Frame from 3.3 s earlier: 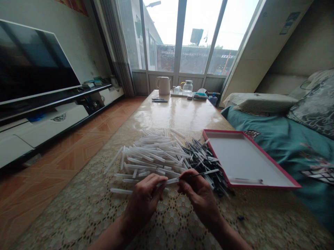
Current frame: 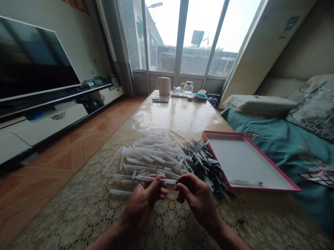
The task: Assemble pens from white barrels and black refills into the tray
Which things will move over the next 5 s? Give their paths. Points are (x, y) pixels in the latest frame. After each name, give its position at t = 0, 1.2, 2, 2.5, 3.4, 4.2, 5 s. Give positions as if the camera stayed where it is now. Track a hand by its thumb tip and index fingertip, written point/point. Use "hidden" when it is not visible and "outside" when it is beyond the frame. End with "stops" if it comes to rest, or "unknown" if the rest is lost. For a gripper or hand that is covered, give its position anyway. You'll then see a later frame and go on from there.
right hand: (177, 184)/(178, 185) (178, 187)/(176, 185) (179, 187)/(180, 198) (179, 187)/(180, 198) (176, 188)/(176, 195) (176, 186)/(177, 192) (180, 183)/(180, 198)

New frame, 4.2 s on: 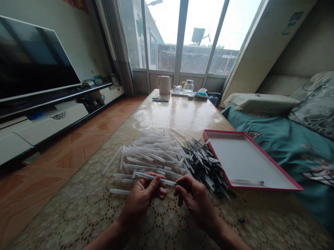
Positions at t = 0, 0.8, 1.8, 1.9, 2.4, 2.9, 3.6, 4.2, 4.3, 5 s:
white pen barrel: (156, 178) (158, 181) (157, 180) (157, 180) (157, 180) (158, 180) (158, 180) (164, 179) (168, 174) (175, 173)
left hand: (163, 177)/(163, 179) (164, 180)/(166, 180) (163, 180)/(166, 180) (164, 180)/(166, 180) (164, 180)/(166, 181) (164, 179)/(165, 180) (164, 179)/(165, 180) (168, 183)/(167, 177) (157, 175)/(155, 171) (143, 168)/(143, 165)
right hand: (176, 186)/(177, 191) (181, 183)/(181, 197) (177, 184)/(180, 200) (178, 182)/(178, 200) (178, 185)/(180, 201) (177, 190)/(180, 202) (176, 185)/(179, 202) (177, 189)/(170, 187) (180, 185)/(175, 185) (186, 182)/(182, 185)

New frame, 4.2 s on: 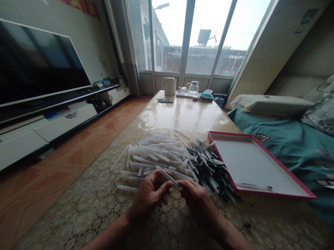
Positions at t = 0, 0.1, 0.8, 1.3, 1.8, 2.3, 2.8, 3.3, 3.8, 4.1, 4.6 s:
white pen barrel: (169, 178) (173, 173) (180, 172) (176, 180) (174, 180) (173, 183) (174, 183) (237, 149) (247, 175) (249, 181) (253, 184)
left hand: (173, 182)/(171, 176) (162, 173)/(160, 169) (149, 166)/(149, 164) (159, 171)/(160, 171) (162, 174)/(162, 171) (166, 174)/(166, 177) (167, 174)/(168, 175) (158, 166)/(158, 160) (160, 167)/(159, 162) (158, 166)/(158, 162) (147, 160)/(147, 157)
right hand: (181, 188)/(174, 186) (184, 185)/(179, 184) (190, 182)/(187, 185) (186, 187)/(188, 194) (185, 187)/(184, 192) (182, 189)/(185, 199) (178, 190)/(180, 204) (244, 158)/(237, 157) (250, 177)/(243, 175) (249, 178)/(245, 181) (217, 171)/(213, 170)

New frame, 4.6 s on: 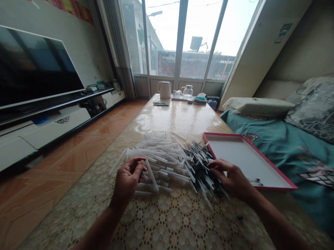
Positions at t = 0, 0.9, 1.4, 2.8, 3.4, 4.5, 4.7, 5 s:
white pen barrel: (151, 174) (157, 169) (160, 181) (153, 168) (156, 170) (157, 172) (159, 173) (161, 174)
black pen tip: hidden hidden hidden hidden hidden hidden (189, 179) (181, 178)
left hand: (146, 162)/(146, 160) (156, 173)/(158, 168) (164, 177)/(163, 172) (152, 168)/(151, 167) (152, 172)/(154, 168) (157, 171)/(155, 169) (161, 172)/(158, 170) (162, 173)/(159, 171)
right hand: (212, 169)/(208, 169) (198, 175)/(198, 176) (192, 169)/(192, 169) (192, 179)/(189, 181) (192, 175)/(186, 173) (196, 185)/(194, 189) (189, 180)/(192, 185) (182, 183)/(183, 182)

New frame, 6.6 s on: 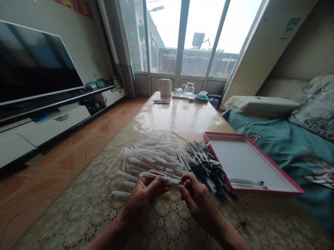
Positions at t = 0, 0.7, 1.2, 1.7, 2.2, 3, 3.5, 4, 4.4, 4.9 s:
white pen barrel: (161, 178) (162, 178) (162, 178) (163, 180) (161, 182) (181, 170) (180, 169) (177, 176) (176, 178) (174, 183)
left hand: (164, 178)/(163, 176) (164, 178)/(162, 176) (164, 177)/(163, 177) (165, 180)/(164, 178) (168, 184)/(168, 182) (161, 179)/(171, 167) (167, 179)/(171, 179) (159, 173)/(159, 169) (160, 174)/(160, 171) (166, 180)/(166, 179)
right hand: (181, 185)/(180, 185) (182, 184)/(181, 188) (181, 185)/(182, 190) (181, 182)/(184, 198) (180, 184)/(180, 194) (187, 180)/(184, 179) (188, 180)/(184, 177) (189, 184)/(183, 181) (189, 185)/(183, 182) (182, 188)/(181, 188)

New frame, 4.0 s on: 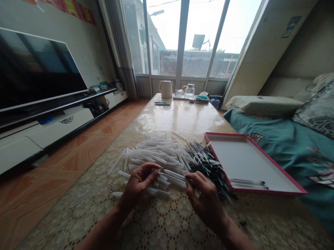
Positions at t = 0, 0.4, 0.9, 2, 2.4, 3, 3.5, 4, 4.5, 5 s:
white pen barrel: (176, 175) (175, 177) (173, 182) (232, 150) (242, 175) (244, 178) stops
white pen barrel: hidden hidden hidden hidden hidden (157, 180) (159, 180) (153, 175) (153, 175) (150, 171)
left hand: (160, 172)/(159, 169) (160, 173)/(160, 170) (166, 179)/(166, 178) (157, 172)/(156, 162) (155, 171)/(155, 164) (159, 175)/(161, 175) (164, 178)/(165, 177) (162, 176)/(165, 178) (162, 175)/(164, 177) (154, 169)/(156, 170)
right hand: (189, 184)/(183, 180) (188, 185)/(182, 181) (182, 187)/(181, 188) (241, 159)/(236, 157) (249, 175)/(242, 175) (186, 183)/(183, 181) (192, 179)/(193, 181) (193, 168)/(188, 163) (201, 166)/(197, 164) (206, 162)/(203, 159)

